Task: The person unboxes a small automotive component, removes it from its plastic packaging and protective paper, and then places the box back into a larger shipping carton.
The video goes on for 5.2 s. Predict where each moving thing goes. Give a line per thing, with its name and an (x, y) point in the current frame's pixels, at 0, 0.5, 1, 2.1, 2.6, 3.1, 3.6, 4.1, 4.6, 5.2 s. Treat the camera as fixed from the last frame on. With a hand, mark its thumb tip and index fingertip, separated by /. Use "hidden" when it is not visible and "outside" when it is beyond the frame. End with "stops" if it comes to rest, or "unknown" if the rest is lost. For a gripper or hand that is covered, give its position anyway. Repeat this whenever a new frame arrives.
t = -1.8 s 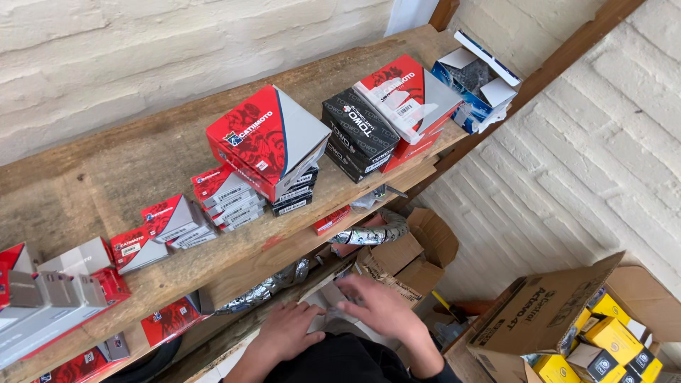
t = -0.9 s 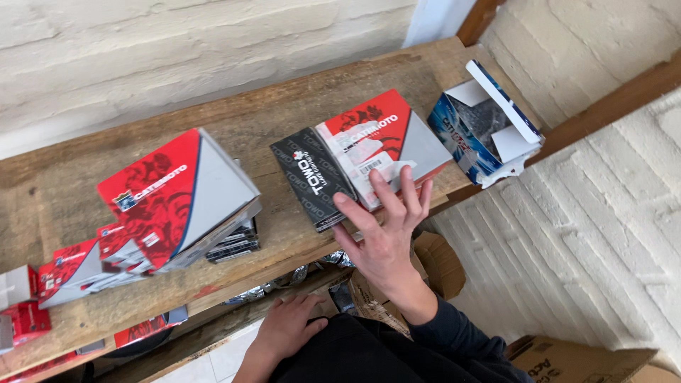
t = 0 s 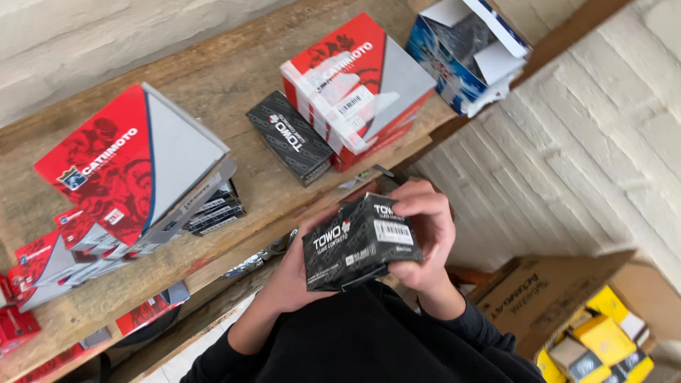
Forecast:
black TOWO product box: (360, 243) (357, 345) outside outside outside outside outside outside outside outside
left hand: (345, 290)/(328, 208) (296, 326)/(361, 347) outside outside outside outside outside outside outside outside
right hand: (391, 273)/(401, 210) outside/(420, 307) outside outside outside outside outside outside outside outside

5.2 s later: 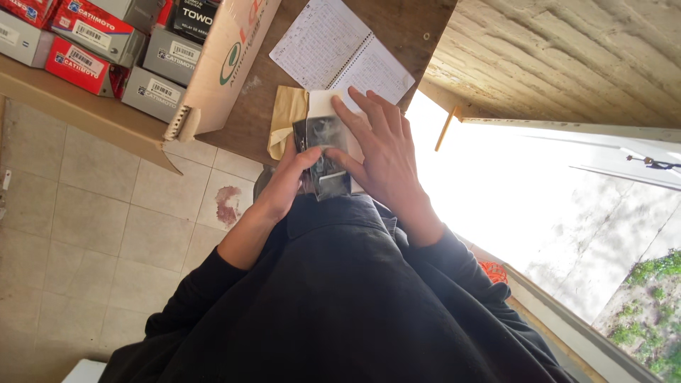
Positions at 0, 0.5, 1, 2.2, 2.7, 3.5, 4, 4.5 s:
black TOWO product box: (323, 154) (341, 168) (328, 153) (325, 80) stops
ignition switch with blue cap and cable: hidden hidden (351, 119) (334, 115) (311, 129) (311, 136) (314, 150) (329, 153)
clear plastic bag: hidden hidden (356, 112) (343, 120) (323, 129) (313, 134) (313, 152) (322, 150)
left hand: (317, 147)/(311, 120) (342, 163)/(332, 130) (312, 132)/(313, 116) (324, 118)/(336, 101) (298, 113)/(319, 116) (302, 111)/(287, 134) (313, 114)/(307, 125) (325, 135)/(312, 123)
right hand: (324, 152)/(334, 103) (344, 162)/(349, 156) (381, 132)/(379, 130) (381, 110)/(382, 102) (349, 118)/(352, 126) (338, 138)/(303, 133) (313, 152)/(311, 139) (346, 135)/(327, 139)

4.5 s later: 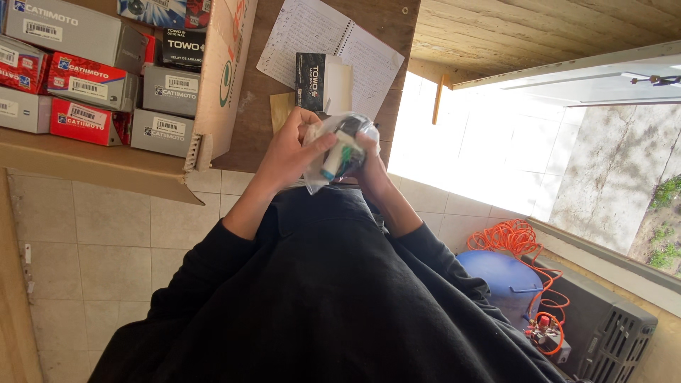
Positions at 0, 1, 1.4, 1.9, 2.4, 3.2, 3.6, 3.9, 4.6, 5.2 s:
ignition switch with blue cap and cable: (343, 151) (350, 155) (377, 147) (418, 134) (364, 137) (297, 119) (309, 135) (306, 134) (306, 127) (310, 139)
clear plastic bag: (336, 150) (337, 140) (327, 120) (340, 159) (338, 156) (331, 143) stops
pair of black-headed keys: hidden hidden hidden hidden hidden (401, 113) (391, 127) (379, 141) (358, 124) (356, 144)
left hand: (337, 135)/(320, 126) (299, 131)/(309, 129) (272, 119)/(286, 113) (313, 153)/(304, 135) (360, 146)/(375, 119) (312, 123)/(317, 104) (335, 143)/(336, 121) (332, 143)/(321, 121) (333, 138)/(335, 114) (334, 152)/(335, 128)
right hand: (356, 129)/(335, 138) (368, 150)/(339, 149) (392, 143)/(369, 139) (438, 118)/(407, 130) (386, 108)/(348, 143) (393, 116)/(386, 111) (376, 130)/(374, 121) (376, 146)/(372, 133) (358, 131)/(362, 119) (355, 150)/(362, 144)

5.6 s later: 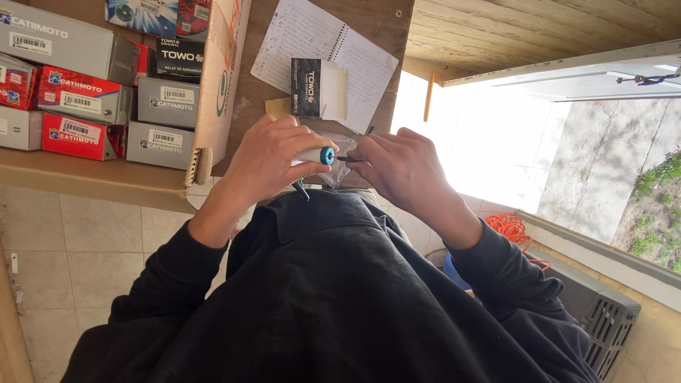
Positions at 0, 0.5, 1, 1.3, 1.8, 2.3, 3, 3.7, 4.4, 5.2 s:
ignition switch with blue cap and cable: (310, 155) (310, 157) (316, 166) (321, 173) (321, 167) (315, 150) (313, 145) (307, 145) (325, 150) (309, 141)
pair of black-headed keys: (350, 160) (351, 157) (362, 167) (363, 175) (365, 164) (363, 154) (365, 155) (357, 149) (375, 170) (366, 152)
left hand: (334, 168)/(333, 144) (335, 171)/(331, 147) (336, 169)/(343, 152) (342, 179)/(348, 163) (337, 177)/(341, 146) (302, 136)/(299, 138) (289, 140)/(296, 130) (289, 134)/(286, 141) (312, 152)/(305, 129) (282, 132)/(287, 128)
right hand: (351, 161)/(359, 159) (346, 161)/(362, 161) (359, 171)/(376, 181) (355, 179)/(374, 177) (361, 165)/(368, 178) (367, 150)/(382, 167) (362, 155)/(360, 171) (364, 144)/(369, 145) (368, 139)/(376, 183) (354, 157)/(363, 167)

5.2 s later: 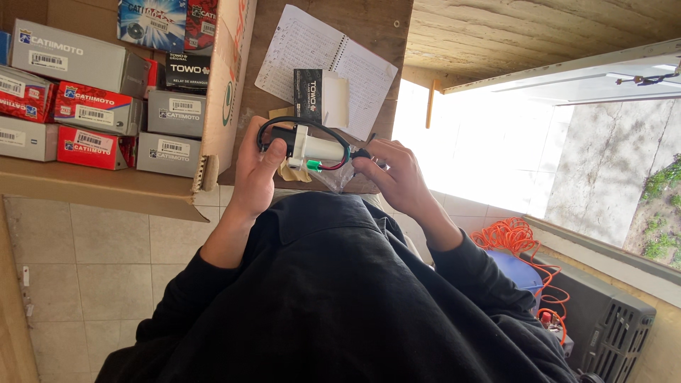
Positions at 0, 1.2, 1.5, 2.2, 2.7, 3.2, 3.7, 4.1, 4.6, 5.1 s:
ignition switch with blue cap and cable: (308, 147) (293, 109) (280, 106) (289, 103) (293, 131) (296, 129) (299, 134) (294, 144) (297, 147) (298, 153)
pair of black-headed keys: (364, 156) (345, 138) (330, 143) (326, 165) (371, 129) (382, 131) (380, 138) (375, 153) (369, 157) (358, 162)
left hand: (282, 138)/(287, 135) (262, 120)/(308, 136) (248, 119)/(290, 143) (256, 117)/(306, 123) (255, 122)/(287, 123) (266, 137)/(270, 106) (272, 147)/(271, 113) (263, 145)/(268, 115) (267, 150)/(274, 121) (276, 154)/(279, 125)
right hand: (352, 161)/(362, 171) (332, 143)/(334, 138) (312, 153)/(315, 139) (321, 168)/(325, 160) (378, 132)/(382, 132) (391, 131)/(391, 141) (393, 136)/(390, 149) (383, 155)/(387, 162) (366, 164)/(378, 167) (357, 167)/(366, 173)

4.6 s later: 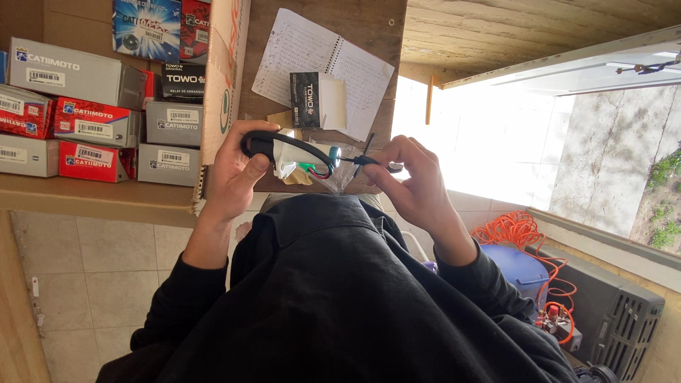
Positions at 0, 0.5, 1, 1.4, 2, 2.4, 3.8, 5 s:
ignition switch with blue cap and cable: (295, 153) (296, 159) (309, 162) (306, 156) (300, 171) (312, 173) (319, 163) (295, 144)
pair of black-headed keys: (367, 161) (357, 166) (365, 168) (364, 155) (353, 174) (368, 159) (371, 160) (368, 138)
left hand: (265, 158)/(271, 128) (274, 162)/(276, 132) (297, 167)/(294, 136) (288, 165)/(283, 136) (282, 165)/(279, 172) (297, 160)/(299, 186) (307, 165)/(300, 158) (270, 142)/(278, 151)
right hand: (364, 168)/(376, 170) (355, 171)/(364, 176) (364, 148)/(363, 179) (360, 160)/(354, 184) (346, 181)/(358, 184) (360, 164)/(375, 166) (369, 148)/(371, 181) (381, 129)/(374, 143)

